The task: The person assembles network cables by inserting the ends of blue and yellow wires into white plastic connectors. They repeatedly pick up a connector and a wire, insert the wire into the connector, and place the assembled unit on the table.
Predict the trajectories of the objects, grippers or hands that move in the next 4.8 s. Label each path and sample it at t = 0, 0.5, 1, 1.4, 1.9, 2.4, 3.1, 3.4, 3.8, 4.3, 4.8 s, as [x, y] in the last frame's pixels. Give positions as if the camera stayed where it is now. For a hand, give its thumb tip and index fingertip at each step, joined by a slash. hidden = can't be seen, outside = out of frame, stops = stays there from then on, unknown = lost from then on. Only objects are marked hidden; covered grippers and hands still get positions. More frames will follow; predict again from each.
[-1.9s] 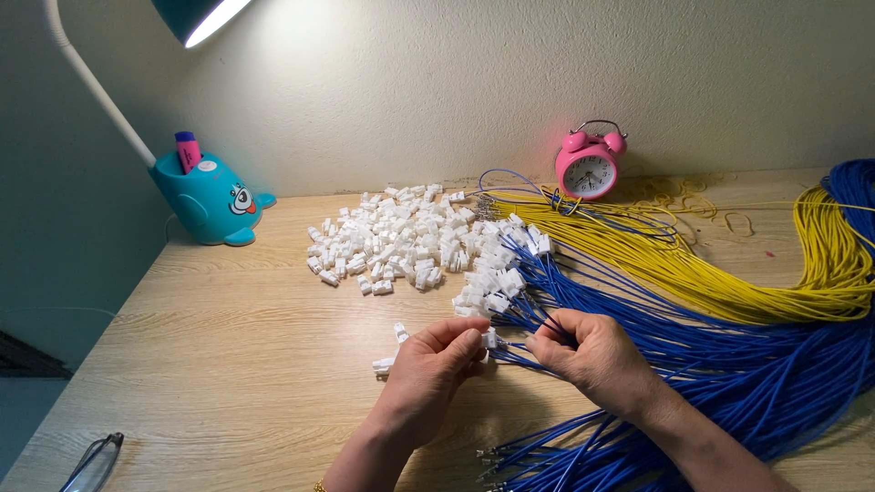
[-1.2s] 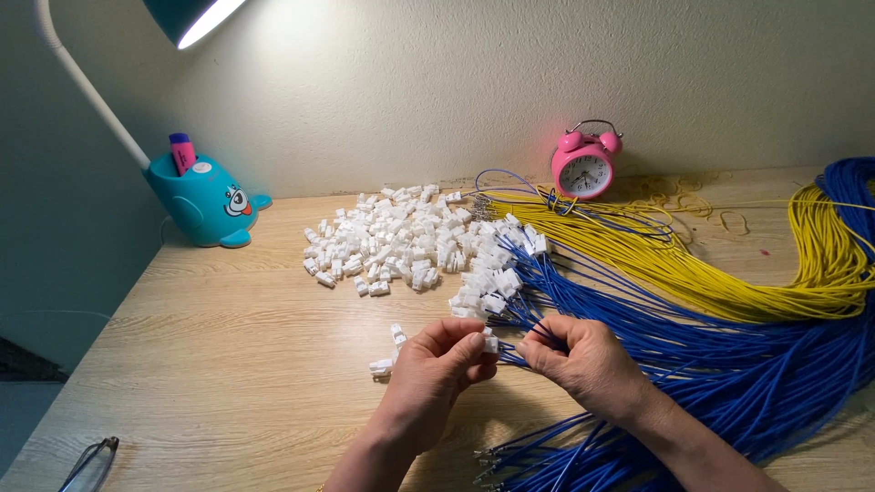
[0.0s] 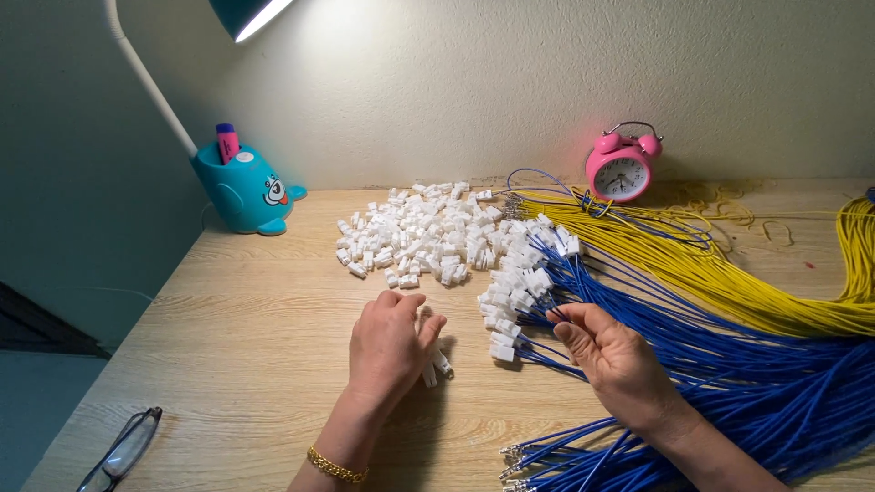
white plastic connector: [418, 321] [419, 307] [515, 341] [507, 333] [510, 331] [513, 328] [521, 336] [524, 340] [503, 340] stops
small handful of white connectors: [436, 366] [436, 366] [436, 366] [436, 366] [436, 366] [436, 366] [436, 366] [436, 366] [436, 366] [423, 365] [436, 345]
few blue wires: [561, 316] [546, 338] [547, 338] [568, 323] [563, 327] [570, 325] [568, 330] [560, 338] [576, 307] [586, 304] [589, 295]
left hand: [439, 318]/[422, 306] [432, 304]/[439, 283] [521, 338]/[522, 340] [500, 322]/[505, 318] [498, 321]/[494, 319] [501, 323]/[496, 320] [514, 332]/[510, 322] [518, 336]/[514, 326] [434, 317]/[437, 288] [441, 399]/[452, 349] [442, 359]/[447, 352]
right hand: [561, 327]/[553, 320] [544, 344]/[547, 354] [546, 342]/[541, 346] [550, 339]/[555, 347] [548, 346]/[559, 359] [555, 341]/[571, 358] [549, 347]/[558, 361] [542, 351]/[552, 364] [570, 319]/[565, 321] [575, 315]/[569, 317] [586, 310]/[574, 298]

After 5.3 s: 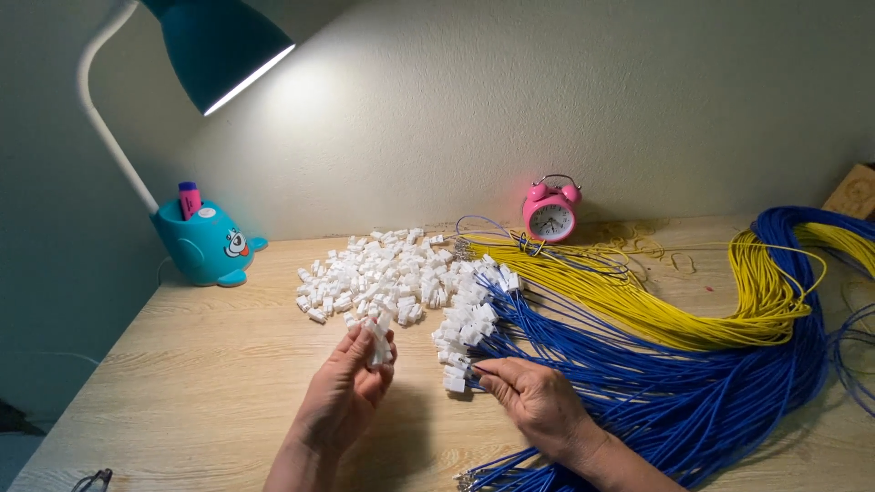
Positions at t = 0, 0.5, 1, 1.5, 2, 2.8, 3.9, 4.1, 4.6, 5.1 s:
small handful of white connectors: [377, 342] [474, 377] [481, 386] [481, 385] [481, 385] [464, 389] [463, 394] [463, 396] [456, 388] [455, 375]
few blue wires: [481, 369] [494, 348] [492, 358] [508, 352] [500, 365] [499, 351] [483, 374] [483, 376] [482, 374] [483, 363]
left hand: [367, 332]/[378, 320] [464, 363]/[468, 354] [471, 372]/[496, 373] unknown
right hand: [481, 382]/[474, 366] [493, 351]/[493, 361] [495, 367]/[489, 370] [504, 369]/[504, 367] [490, 384]/[483, 376] [501, 362]/[499, 364] [478, 381]/[492, 386] [481, 383]/[492, 386] [483, 382]/[492, 388] [485, 367]/[493, 374]

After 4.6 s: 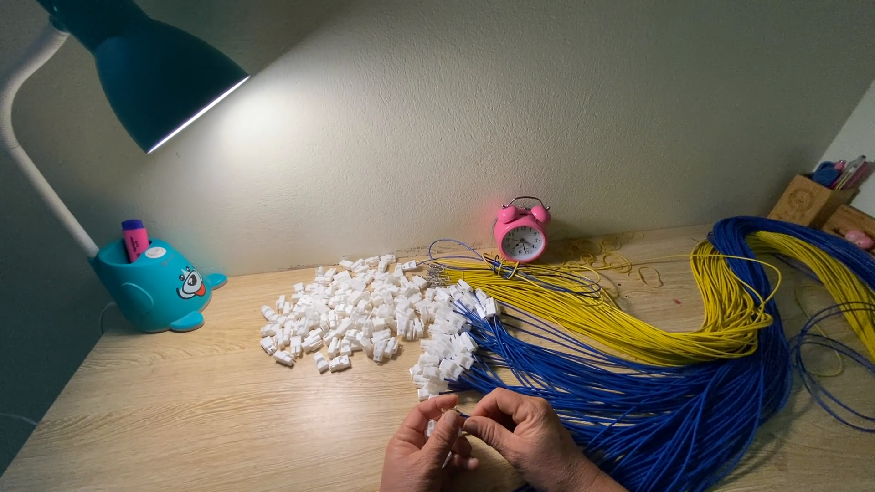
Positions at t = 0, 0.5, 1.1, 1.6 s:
few blue wires: [465, 414] [465, 403] [486, 382] [484, 383]
right hand: [466, 424]/[476, 429] [467, 408]/[476, 415] [482, 390]/[483, 397] [478, 396]/[482, 405]

